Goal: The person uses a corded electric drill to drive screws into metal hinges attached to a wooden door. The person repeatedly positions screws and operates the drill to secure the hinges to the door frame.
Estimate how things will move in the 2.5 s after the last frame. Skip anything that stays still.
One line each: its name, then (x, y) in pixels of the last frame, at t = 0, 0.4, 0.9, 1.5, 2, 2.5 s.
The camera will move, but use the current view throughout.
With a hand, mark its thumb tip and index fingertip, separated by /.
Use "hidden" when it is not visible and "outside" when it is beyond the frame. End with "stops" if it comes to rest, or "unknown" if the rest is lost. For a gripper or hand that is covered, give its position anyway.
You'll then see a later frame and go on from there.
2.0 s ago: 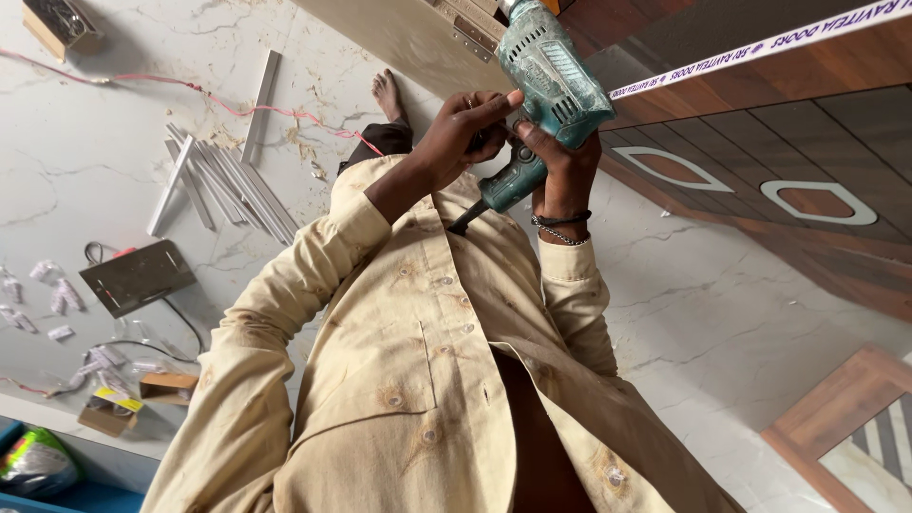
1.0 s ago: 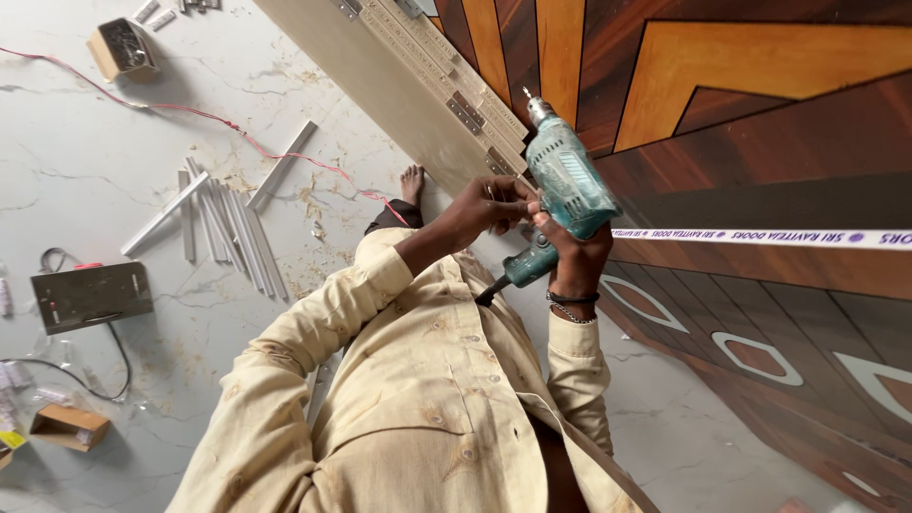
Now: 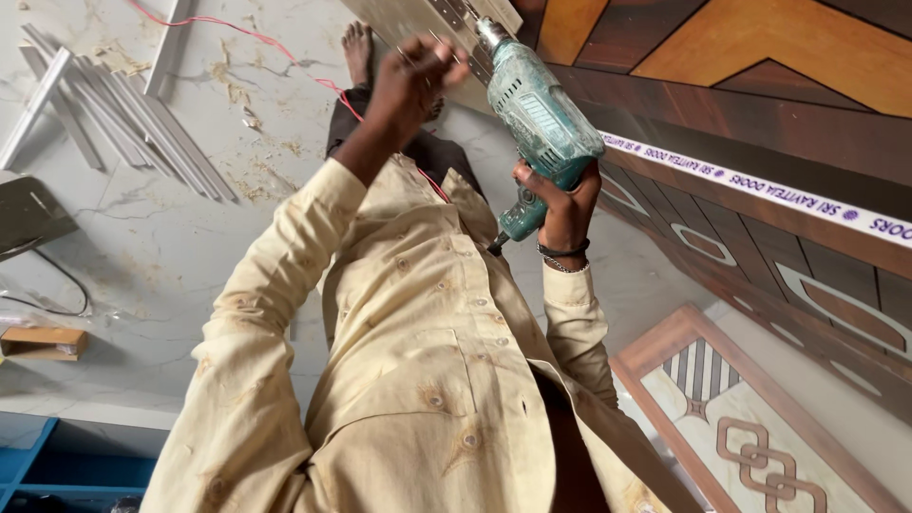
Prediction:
teal electric drill: (542, 114) (547, 146) (550, 141) (550, 112) (539, 69) (545, 62)
small metal screws: (413, 60) (432, 58) (442, 85) (449, 83) hidden hidden
left hand: (442, 48)/(448, 48) (443, 26)/(450, 23) (454, 42)/(458, 43) (459, 43)/(467, 53) (473, 29)/(486, 31) (477, 40)/(483, 44)
right hand: (523, 170)/(547, 137) (532, 199)/(544, 176) (537, 193)/(556, 163) (539, 162)/(556, 129) (531, 113)/(550, 81) (541, 107)/(557, 75)

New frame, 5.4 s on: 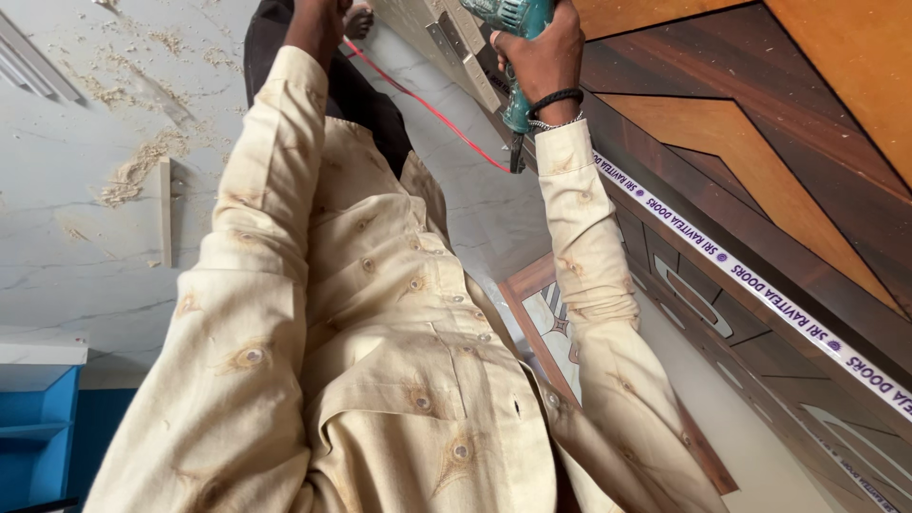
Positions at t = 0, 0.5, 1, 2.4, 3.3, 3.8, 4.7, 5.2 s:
teal electric drill: (513, 17) (521, 92) outside outside (546, 112) (538, 95) (522, 7) outside
right hand: (498, 29)/(522, 23) (497, 23)/(508, 47) (507, 8)/(524, 3) (511, 14)/outside (525, 145)/(528, 123) (520, 131)/(525, 106) (508, 46)/(518, 29) (513, 30)/(518, 14)

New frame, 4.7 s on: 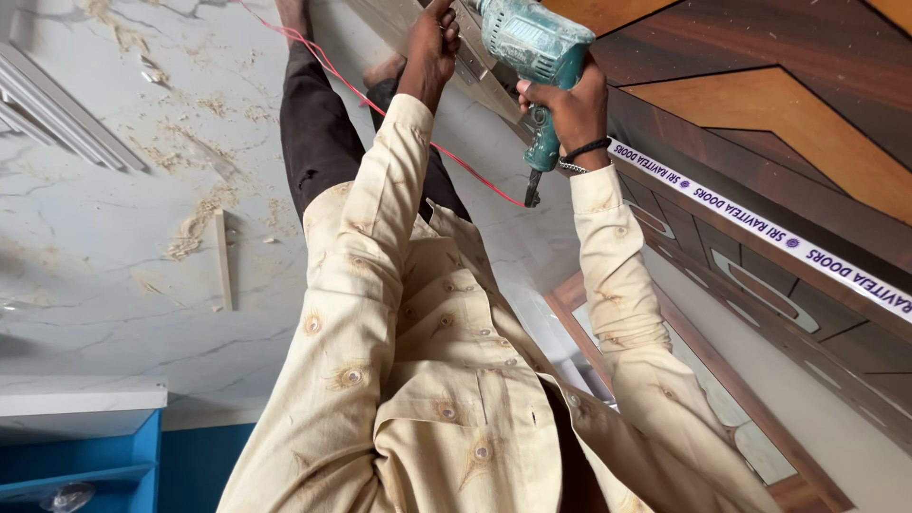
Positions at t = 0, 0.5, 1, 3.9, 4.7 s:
teal electric drill: (536, 43) (536, 27) (535, 24) (608, 171) (564, 133)
left hand: outside outside/(436, 1) outside/(430, 8) (465, 29)/(461, 38) (481, 70)/(482, 78)
right hand: (525, 85)/(535, 66) (528, 69)/(533, 52) (526, 57)/(536, 46) (583, 193)/(589, 176) (557, 153)/(569, 138)

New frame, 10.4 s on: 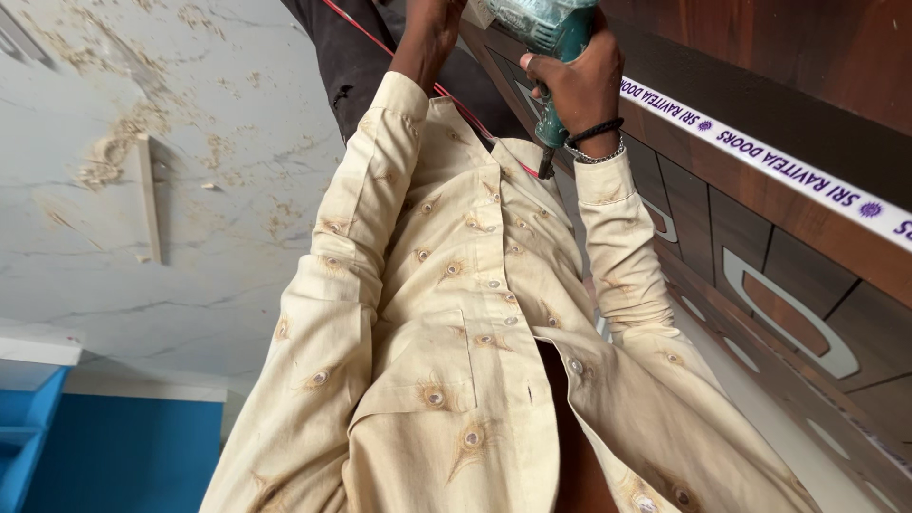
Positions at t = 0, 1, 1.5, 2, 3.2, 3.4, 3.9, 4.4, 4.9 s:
teal electric drill: (544, 23) (534, 11) (540, 6) (560, 51) outside outside outside outside outside
red power cord: (370, 37) (370, 37) (370, 37) (370, 37) (289, 22) (221, 25) outside hidden hidden
right hand: (527, 52)/(542, 40) (529, 32)/outside (535, 21)/(560, 3) (527, 13)/(536, 15) outside outside outside outside unknown

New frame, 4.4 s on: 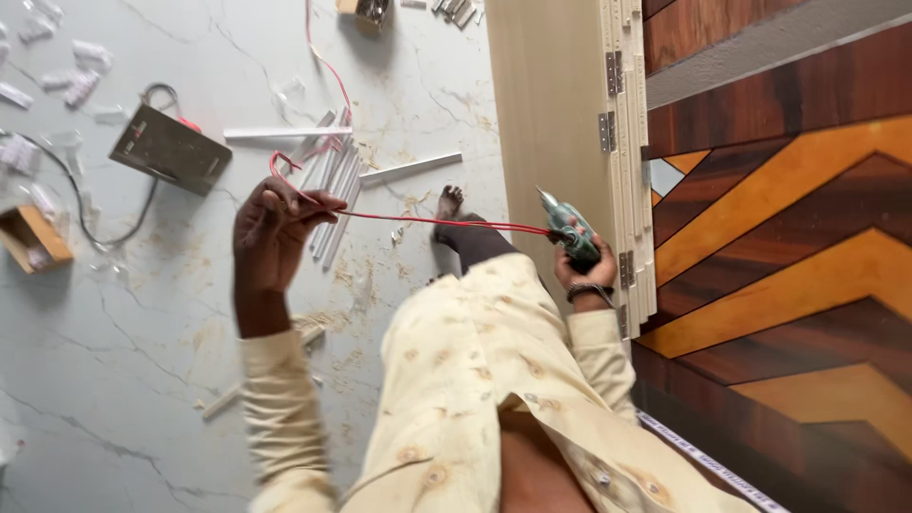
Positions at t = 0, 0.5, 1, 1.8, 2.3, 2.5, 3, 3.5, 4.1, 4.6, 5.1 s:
teal electric drill: (571, 234) (522, 184) (530, 154) (520, 207) (490, 210) (480, 180) (468, 81) (444, 51) (446, 64) stops
red power cord: (385, 217) (349, 73) outside outside outside outside (452, 12) (427, 38) (420, 8) (424, 49) (424, 49)
left hand: (265, 203)/(287, 212) (255, 39)/(274, 65) outside outside outside outside (487, 12)/(475, 8) outside outside (461, 22)/(475, 19) (515, 247)/(518, 246)
right hand: (594, 234)/(579, 224) (546, 138)/(522, 131) (519, 44)/(488, 59) (526, 108)/(521, 103) (516, 126)/(511, 129) (525, 113)/(511, 110) (494, 155)/(491, 164) (437, 229)/(435, 230) (393, 267)/(379, 246) (384, 299)/(378, 274) (531, 248)/(540, 237)

